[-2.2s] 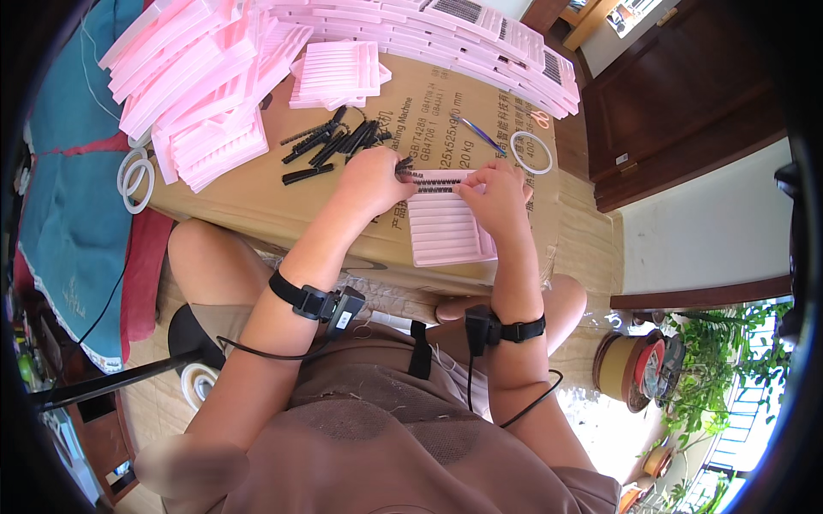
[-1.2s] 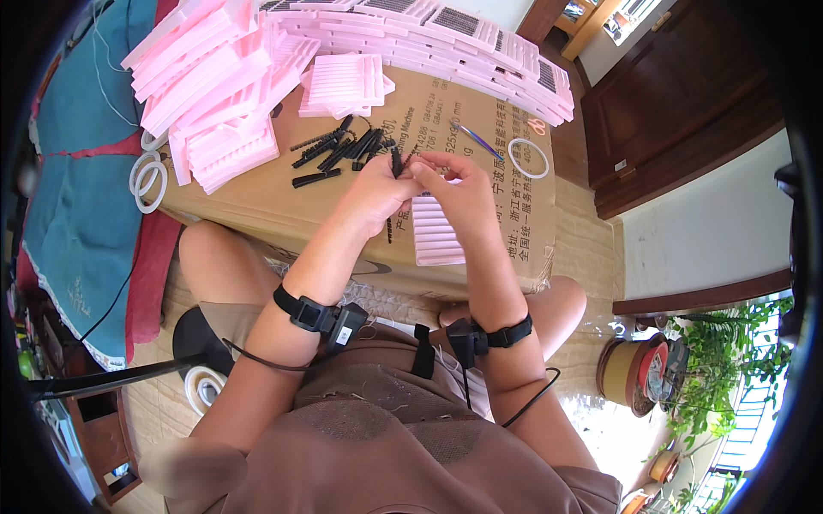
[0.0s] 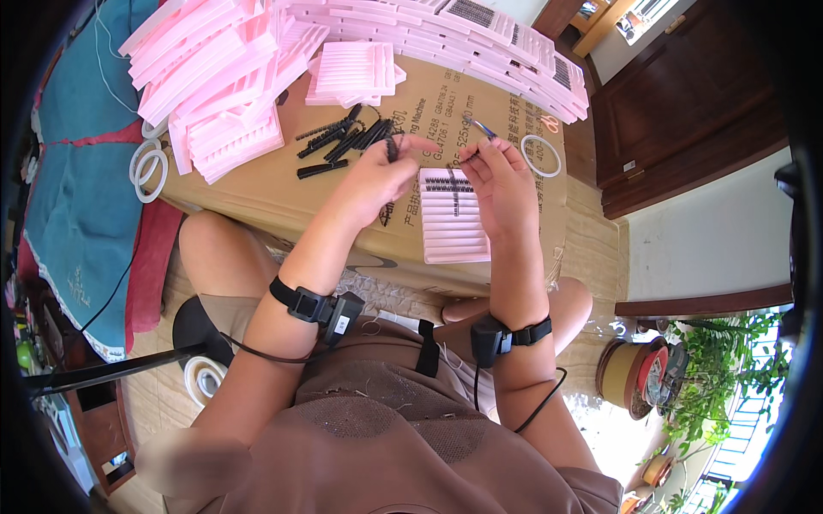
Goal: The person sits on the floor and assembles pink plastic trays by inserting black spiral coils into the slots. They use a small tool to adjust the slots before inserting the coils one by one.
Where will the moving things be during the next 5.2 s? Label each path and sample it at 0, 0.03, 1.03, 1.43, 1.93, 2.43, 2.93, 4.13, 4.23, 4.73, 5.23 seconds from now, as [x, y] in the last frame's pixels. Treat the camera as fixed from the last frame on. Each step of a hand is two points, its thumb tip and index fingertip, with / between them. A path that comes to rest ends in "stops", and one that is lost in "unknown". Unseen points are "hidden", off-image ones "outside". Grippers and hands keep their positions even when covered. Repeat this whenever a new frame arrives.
bunch of black lash strips: [392, 152] [396, 154] [409, 175] [411, 179] [424, 181] [428, 178] [426, 177] [419, 171] [411, 167] [404, 154] [405, 159]
left hand: [415, 164]/[433, 148] [420, 169]/[437, 150] [416, 189]/[415, 182] [417, 191]/[414, 184] [424, 197]/[415, 188] [428, 197]/[416, 187] [428, 197]/[416, 188] [421, 190]/[411, 182] [425, 180]/[420, 174] [435, 166]/[437, 167] [435, 172]/[439, 183]
right hand: [482, 143]/[483, 143] [483, 140]/[484, 141] [457, 192]/[460, 190] [446, 196]/[446, 196] [445, 196]/[447, 194] [464, 202]/[472, 197] [462, 197]/[472, 200] [448, 192]/[460, 185] [447, 189]/[458, 181] [432, 154]/[427, 151] [457, 148]/[457, 141]

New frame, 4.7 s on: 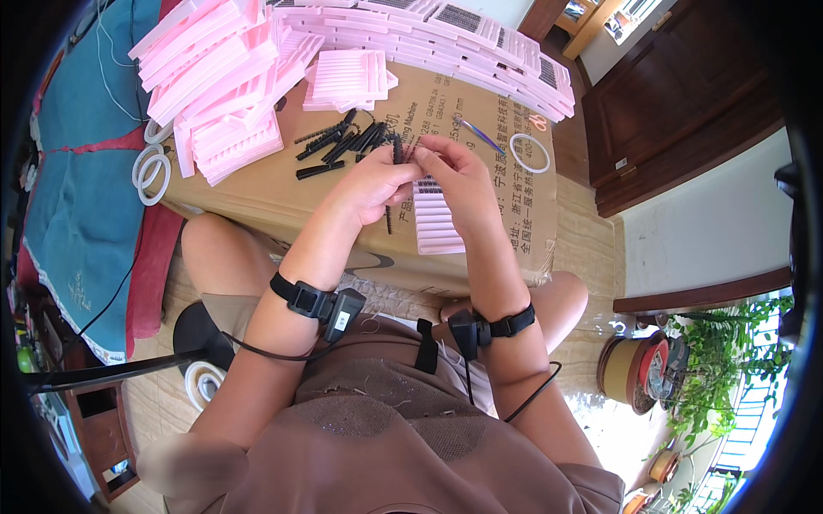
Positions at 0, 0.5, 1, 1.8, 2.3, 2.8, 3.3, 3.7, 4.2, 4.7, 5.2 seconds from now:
bunch of black lash strips: [397, 153] [399, 158] [405, 170] [402, 179] [403, 178] [409, 178] stops
black lash strip: hidden [441, 155] [433, 184] [437, 199] [437, 199] [437, 200] [439, 201] stops
left hand: [427, 164]/[429, 165] [427, 170]/[431, 181] [421, 179]/[412, 179] [408, 197]/[409, 194] [408, 197]/[410, 194] [414, 200]/[408, 195] stops
right hand: [423, 153]/[420, 151] [447, 146]/[447, 140] [442, 185]/[445, 180] [440, 200]/[440, 200] [441, 201]/[439, 199] [440, 200]/[439, 199] [448, 204]/[454, 203] [451, 202]/[456, 204] [461, 204]/[468, 204] [468, 203]/[469, 201] [484, 199]/[480, 196]

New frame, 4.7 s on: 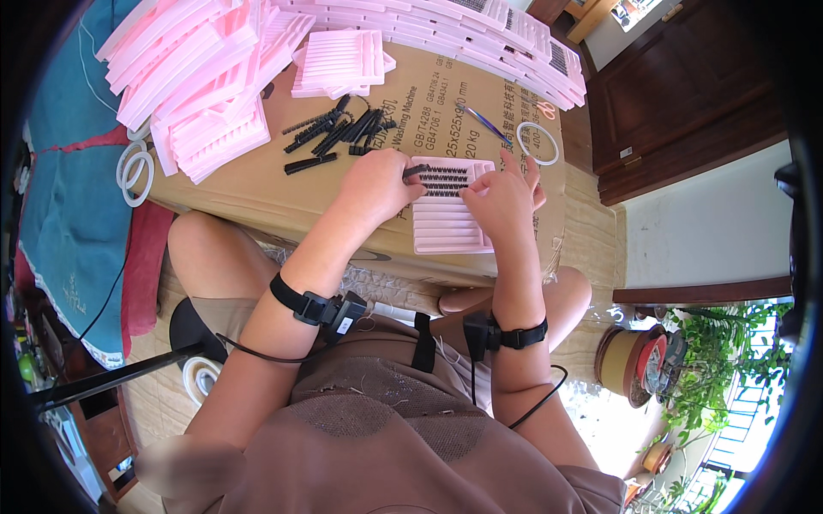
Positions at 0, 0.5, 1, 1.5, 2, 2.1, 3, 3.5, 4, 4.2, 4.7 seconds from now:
bunch of black lash strips: [415, 171] [412, 169] [385, 154] [372, 158] [347, 127] [376, 144] [401, 179] [405, 183] [419, 180] stops
black lash strip: hidden hidden hidden [391, 181] [418, 152] [418, 154] [447, 199] stops
left hand: [418, 191]/[407, 187] [418, 189]/[408, 185] [411, 162]/[420, 168] [375, 117]/[386, 117] [377, 116]/[388, 127] [411, 135]/[410, 147] [409, 190]/[408, 180] [409, 194]/[407, 187] [418, 199]/[407, 186] stops
right hand: [471, 196]/[471, 194] [488, 193]/[484, 189] [447, 190]/[433, 183] [396, 188]/[406, 185] [425, 164]/[420, 167] [427, 160]/[423, 163] [453, 202]/[455, 197] [444, 201]/[445, 200] [442, 203]/[446, 200] [455, 207]/[462, 202] [465, 200]/[472, 198]

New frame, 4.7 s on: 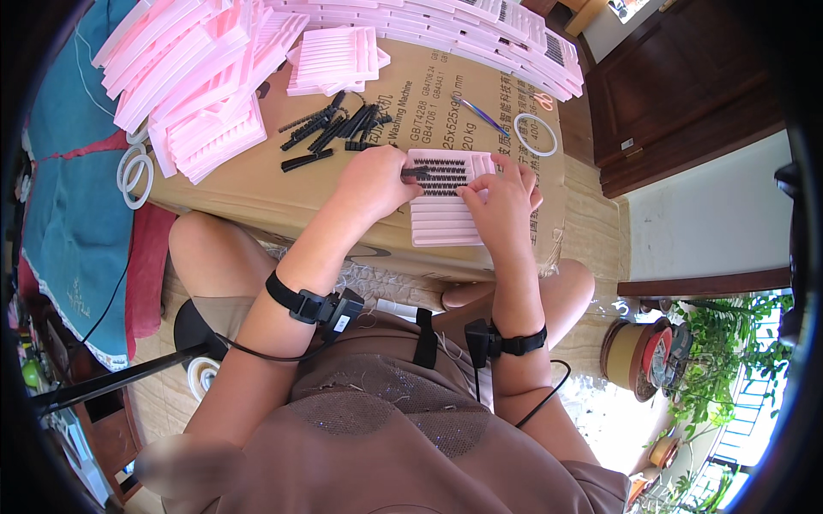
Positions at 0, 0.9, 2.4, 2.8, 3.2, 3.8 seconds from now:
bunch of black lash strips: [414, 172] [392, 151] [377, 136] [394, 156] [395, 154] [398, 175]
black lash strip: hidden hidden hidden [441, 168] [428, 170] [431, 194]
left hand: [416, 194]/[404, 183] [414, 164]/[415, 163] [394, 138]/[409, 149] [421, 170]/[412, 169] [422, 169]/[418, 169] [405, 187]/[401, 182]
right hand: [463, 193]/[471, 191] [443, 178]/[455, 162] [480, 137]/[472, 130] [456, 175]/[461, 168] [433, 176]/[436, 172] [435, 191]/[437, 190]

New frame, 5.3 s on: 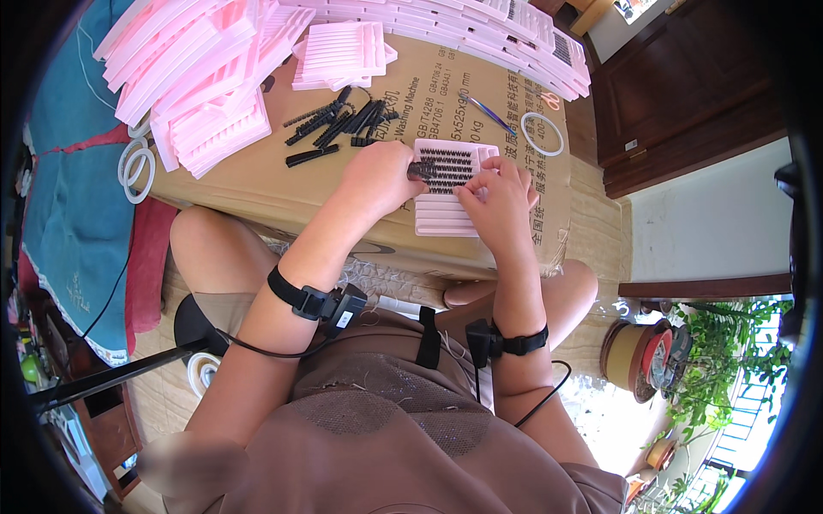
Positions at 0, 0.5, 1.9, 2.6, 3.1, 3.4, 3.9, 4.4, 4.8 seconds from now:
bunch of black lash strips: [419, 171] [429, 171] [417, 147] [409, 167] [411, 170] [411, 169] [412, 171] [413, 172] [425, 175]
black lash strip: hidden hidden [432, 148] [442, 176] [438, 183] [436, 184] [444, 195] stops
left hand: [423, 192]/[407, 176] [435, 192]/[413, 177] [431, 157]/[431, 171] [409, 183]/[412, 173] [413, 188]/[410, 180] [412, 188]/[408, 179] [411, 190]/[411, 181] [415, 194]/[413, 184] [426, 194]/[414, 181]
right hand: [459, 193]/[468, 193] [461, 192]/[469, 193] [436, 153]/[426, 146] [458, 183]/[461, 173] [453, 180]/[454, 181] [447, 172]/[448, 174] [447, 197]/[448, 193] [446, 196]/[449, 194] [454, 201]/[460, 198]

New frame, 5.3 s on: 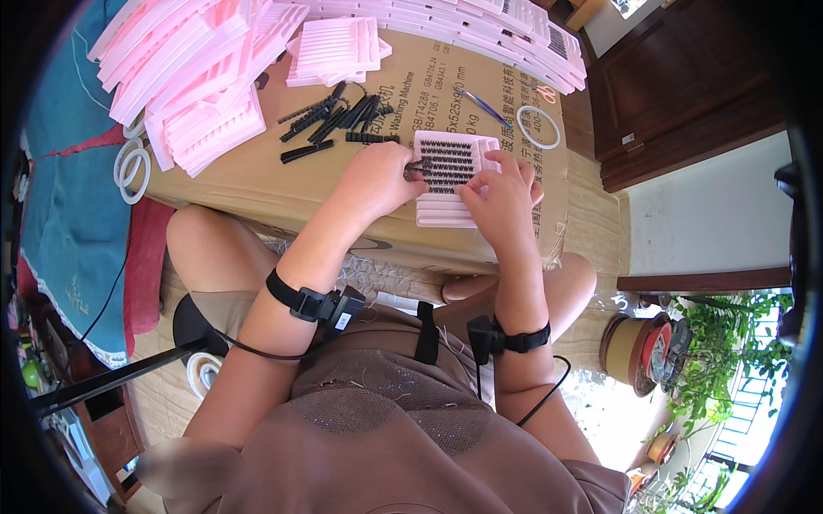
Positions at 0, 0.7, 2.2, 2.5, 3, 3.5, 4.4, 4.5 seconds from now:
bunch of black lash strips: [417, 167] [416, 167] [381, 130] [404, 168] [409, 175] stops
black lash strip: hidden hidden [478, 149] [443, 177] [442, 195] stops
left hand: [422, 190]/[409, 179] [421, 188]/[409, 179] [398, 137]/[415, 142] [414, 185]/[412, 178] [414, 190]/[408, 181] [409, 192]/[411, 185] [423, 192]/[408, 177] [422, 192]/[407, 179]
right hand: [462, 193]/[470, 194] [476, 193]/[480, 192] [487, 136]/[478, 124] [466, 180]/[468, 171] [443, 196]/[446, 194] [445, 196]/[445, 193] [458, 199]/[466, 197] [457, 198]/[465, 198]

